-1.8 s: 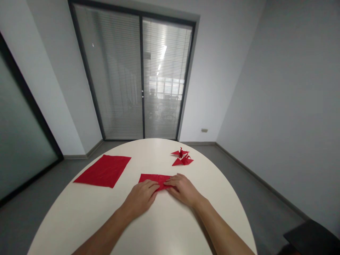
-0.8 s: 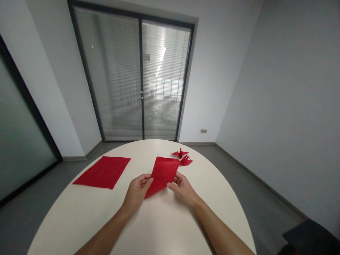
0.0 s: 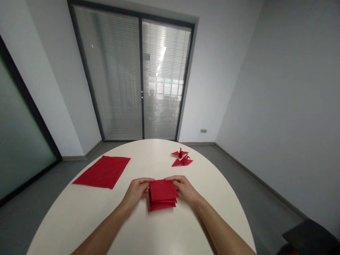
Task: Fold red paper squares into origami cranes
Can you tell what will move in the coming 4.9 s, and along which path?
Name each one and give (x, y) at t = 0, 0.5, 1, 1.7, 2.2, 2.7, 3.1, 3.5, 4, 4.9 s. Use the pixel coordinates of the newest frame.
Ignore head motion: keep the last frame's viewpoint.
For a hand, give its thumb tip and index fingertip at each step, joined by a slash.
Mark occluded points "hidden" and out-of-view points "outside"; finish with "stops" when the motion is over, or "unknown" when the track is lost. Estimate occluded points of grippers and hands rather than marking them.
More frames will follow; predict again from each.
folded red paper: (163, 194) (162, 196) (162, 194) (161, 192) (158, 191) (160, 192) (162, 191) (159, 186) (159, 188) (160, 190)
left hand: (152, 183)/(155, 181) (152, 188)/(154, 183) (159, 197)/(161, 186) (157, 200)/(159, 186) (156, 199)/(158, 184) (155, 196)/(161, 183) (153, 200)/(160, 187) (154, 197)/(158, 186) (152, 190)/(154, 192) (149, 188)/(156, 181)
right hand: (169, 181)/(164, 181) (164, 185)/(162, 182) (163, 184)/(159, 177) (160, 195)/(162, 179) (158, 194)/(157, 181) (157, 198)/(156, 181) (164, 199)/(167, 178) (159, 208)/(156, 185) (164, 193)/(159, 189) (166, 184)/(163, 177)

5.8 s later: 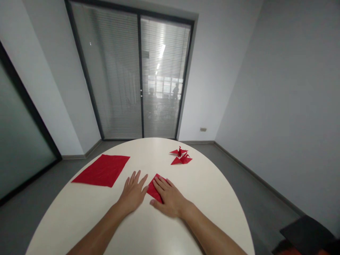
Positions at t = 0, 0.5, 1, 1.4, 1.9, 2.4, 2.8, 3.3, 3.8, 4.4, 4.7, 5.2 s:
left hand: (146, 185)/(147, 176) (153, 194)/(158, 180) (154, 196)/(158, 183) (157, 199)/(163, 187) (156, 196)/(160, 184) (151, 193)/(154, 181) (150, 192)/(154, 181) (150, 192)/(153, 179) (148, 185)/(152, 184) (142, 181)/(147, 172) (142, 181)/(148, 170) (143, 183)/(147, 176)
right hand: (151, 202)/(153, 181) (152, 202)/(153, 180) (160, 198)/(164, 177) (164, 193)/(159, 178) (170, 189)/(167, 176) (163, 198)/(155, 183) (174, 190)/(165, 183) (161, 198)/(157, 184) (163, 192)/(158, 181) (162, 196)/(156, 177) (158, 199)/(152, 185) (162, 194)/(154, 189)

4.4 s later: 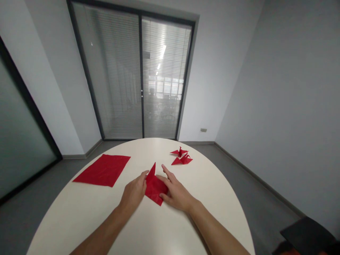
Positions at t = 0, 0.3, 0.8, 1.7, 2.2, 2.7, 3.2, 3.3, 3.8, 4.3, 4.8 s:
left hand: (143, 181)/(148, 172) (143, 181)/(148, 170) (144, 183)/(148, 176) (144, 184)/(141, 174) (151, 190)/(151, 177) (152, 191)/(153, 178) (150, 193)/(160, 187) (151, 195)/(161, 189) (151, 195)/(155, 195) (152, 190)/(154, 195) (151, 190)/(154, 189)
right hand: (163, 196)/(156, 177) (159, 199)/(153, 185) (163, 194)/(154, 190) (160, 196)/(154, 185) (161, 199)/(158, 182) (166, 203)/(161, 185) (166, 201)/(162, 186) (166, 201)/(162, 186) (170, 186)/(166, 185) (169, 179)/(170, 183) (161, 189)/(156, 187)

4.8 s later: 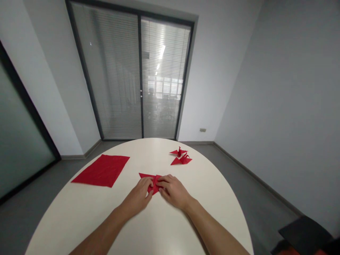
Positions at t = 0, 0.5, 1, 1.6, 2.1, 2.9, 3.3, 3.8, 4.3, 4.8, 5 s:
left hand: (150, 190)/(154, 189) (151, 192)/(157, 182) (150, 193)/(160, 183) (150, 192)/(159, 182) (147, 193)/(160, 184) (151, 196)/(159, 191) (157, 198)/(159, 192) (155, 192)/(157, 191) (152, 188)/(155, 191) (150, 186)/(154, 184) (149, 184)/(152, 183)
right hand: (160, 189)/(156, 187) (159, 190)/(154, 182) (164, 185)/(160, 178) (159, 194)/(155, 185) (163, 190)/(158, 189) (167, 190)/(160, 181) (165, 190)/(160, 185) (164, 186)/(163, 188) (163, 188)/(162, 187) (167, 187)/(161, 181) (166, 186)/(163, 175)

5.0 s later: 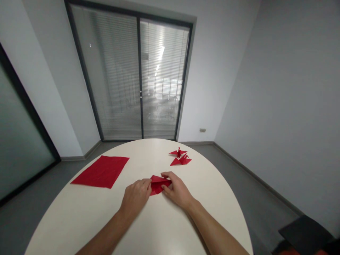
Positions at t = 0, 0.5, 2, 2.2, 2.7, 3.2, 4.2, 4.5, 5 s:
left hand: (147, 184)/(151, 183) (144, 180)/(148, 177) (155, 199)/(161, 186) (152, 194)/(158, 184) stops
right hand: (165, 187)/(162, 175) (161, 189)/(160, 172) (161, 191)/(155, 180) (161, 194)/(156, 181) (160, 195)/(158, 179) (165, 189)/(159, 178) (169, 196)/(161, 182) (164, 200)/(156, 187) (165, 199)/(158, 184)

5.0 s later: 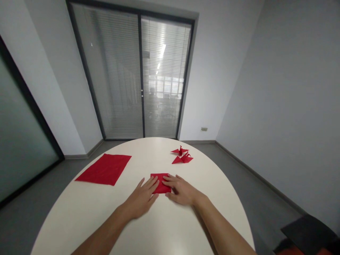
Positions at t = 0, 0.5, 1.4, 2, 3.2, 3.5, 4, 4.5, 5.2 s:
left hand: (158, 195)/(161, 182) (157, 196)/(161, 182) (157, 191)/(160, 183) (156, 190)/(160, 183) (153, 188)/(159, 186) (153, 190)/(160, 187) (154, 190)/(160, 184) (150, 193)/(156, 191) (153, 198)/(161, 195)
right hand: (168, 196)/(161, 181) (170, 188)/(166, 189) (172, 191)/(167, 195) (173, 188)/(166, 191) (166, 182)/(164, 180) (167, 181)/(164, 183) (160, 191)/(157, 179) (158, 192)/(157, 179) (163, 185)/(160, 176)

